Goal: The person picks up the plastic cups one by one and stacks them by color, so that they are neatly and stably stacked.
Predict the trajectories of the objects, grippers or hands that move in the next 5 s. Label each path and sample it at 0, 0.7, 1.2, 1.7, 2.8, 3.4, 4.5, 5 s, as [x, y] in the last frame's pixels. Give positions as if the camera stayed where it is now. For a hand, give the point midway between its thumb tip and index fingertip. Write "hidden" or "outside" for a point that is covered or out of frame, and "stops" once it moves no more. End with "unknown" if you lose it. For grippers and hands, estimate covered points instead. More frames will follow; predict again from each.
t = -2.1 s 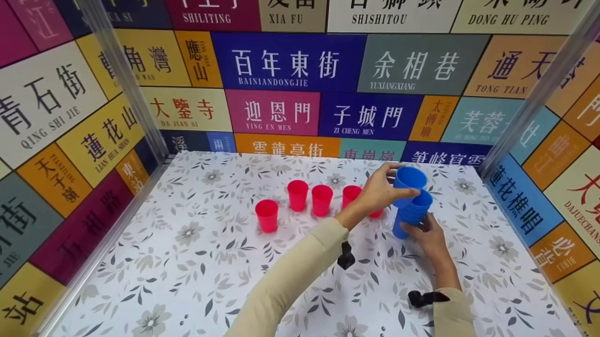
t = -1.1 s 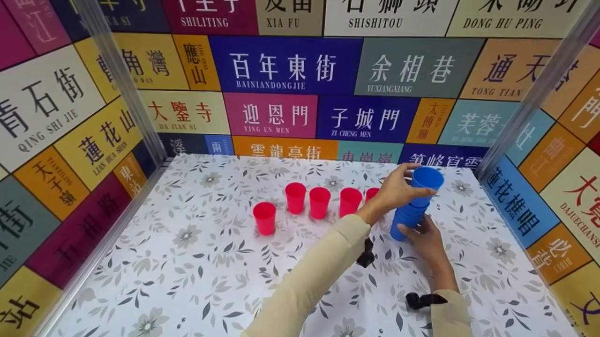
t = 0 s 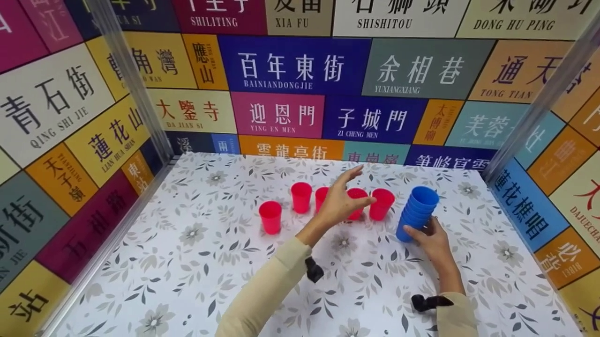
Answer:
left hand: [375, 178] [324, 192] [283, 198] [271, 202] [276, 206] stops

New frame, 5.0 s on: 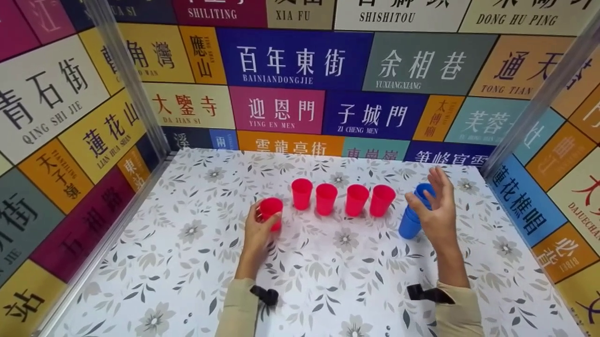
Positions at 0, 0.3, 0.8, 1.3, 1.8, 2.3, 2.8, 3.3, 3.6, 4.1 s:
red plastic cup: [381, 200] [381, 200] [381, 200] [381, 200] [382, 200] [382, 200] [382, 199] [385, 194] [384, 185] [373, 169]
right hand: [428, 176] [407, 174] [394, 182] [391, 190] [393, 190] [393, 189] [392, 188] [393, 182] [391, 173] [380, 157]

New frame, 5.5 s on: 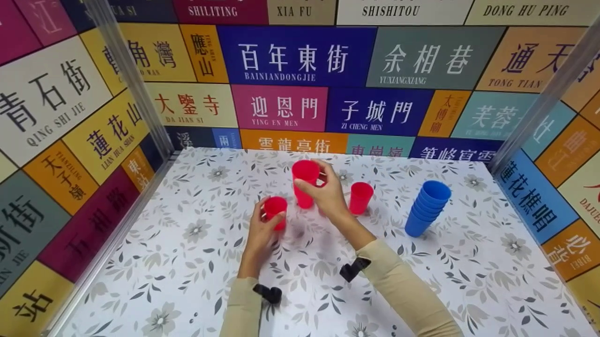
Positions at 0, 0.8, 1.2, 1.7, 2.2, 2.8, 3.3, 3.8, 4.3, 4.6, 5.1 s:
red plastic cup: [306, 178] [276, 189] [276, 194] [275, 200] stops
right hand: [310, 166] [282, 176] [280, 182] [280, 190] [286, 194] [315, 187] [352, 181] [372, 180] [369, 183] stops

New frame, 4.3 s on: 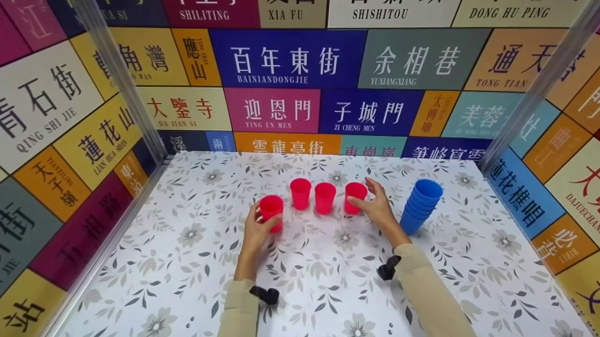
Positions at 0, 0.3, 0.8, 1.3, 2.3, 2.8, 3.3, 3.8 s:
red plastic cup: [354, 198] [354, 198] [356, 198] [354, 192] [328, 176] [304, 173] [280, 180] [269, 190]
right hand: [363, 182] [360, 184] [360, 185] [357, 179] [329, 165] [305, 162] [281, 170] [271, 178]

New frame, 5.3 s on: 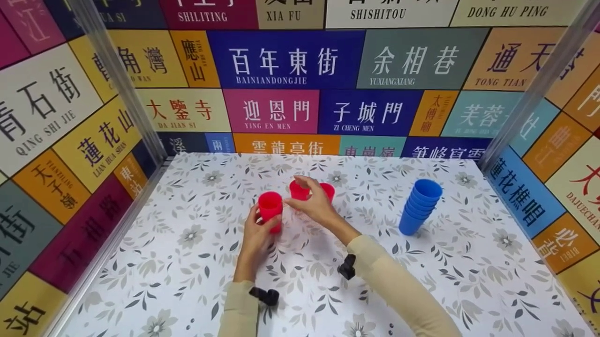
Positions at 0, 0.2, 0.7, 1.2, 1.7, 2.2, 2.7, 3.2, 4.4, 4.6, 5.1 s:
red plastic cup: [328, 192] [328, 192] [328, 192] [328, 192] [322, 199] [322, 199] [324, 193] [320, 185] [276, 177] [270, 181] [270, 198]
right hand: [296, 184] [307, 180] [330, 176] [334, 175] [329, 183] [329, 187] [329, 181] [324, 174] [280, 168] [275, 172] [279, 182]

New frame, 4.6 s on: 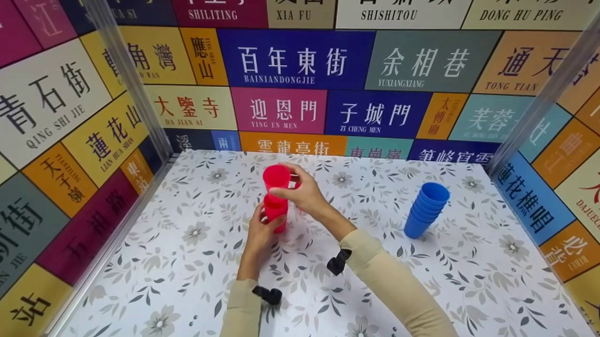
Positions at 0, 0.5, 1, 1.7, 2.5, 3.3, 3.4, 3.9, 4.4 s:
red plastic cup: [277, 181] [275, 197] stops
red plastic cup: [307, 194] [307, 194] [307, 194] [307, 194] [306, 196] [305, 186] [306, 183] [305, 173] [290, 171]
right hand: [281, 171] [285, 181] [302, 173] [315, 179] [312, 184] [307, 175] [309, 172] [307, 160] [294, 158]

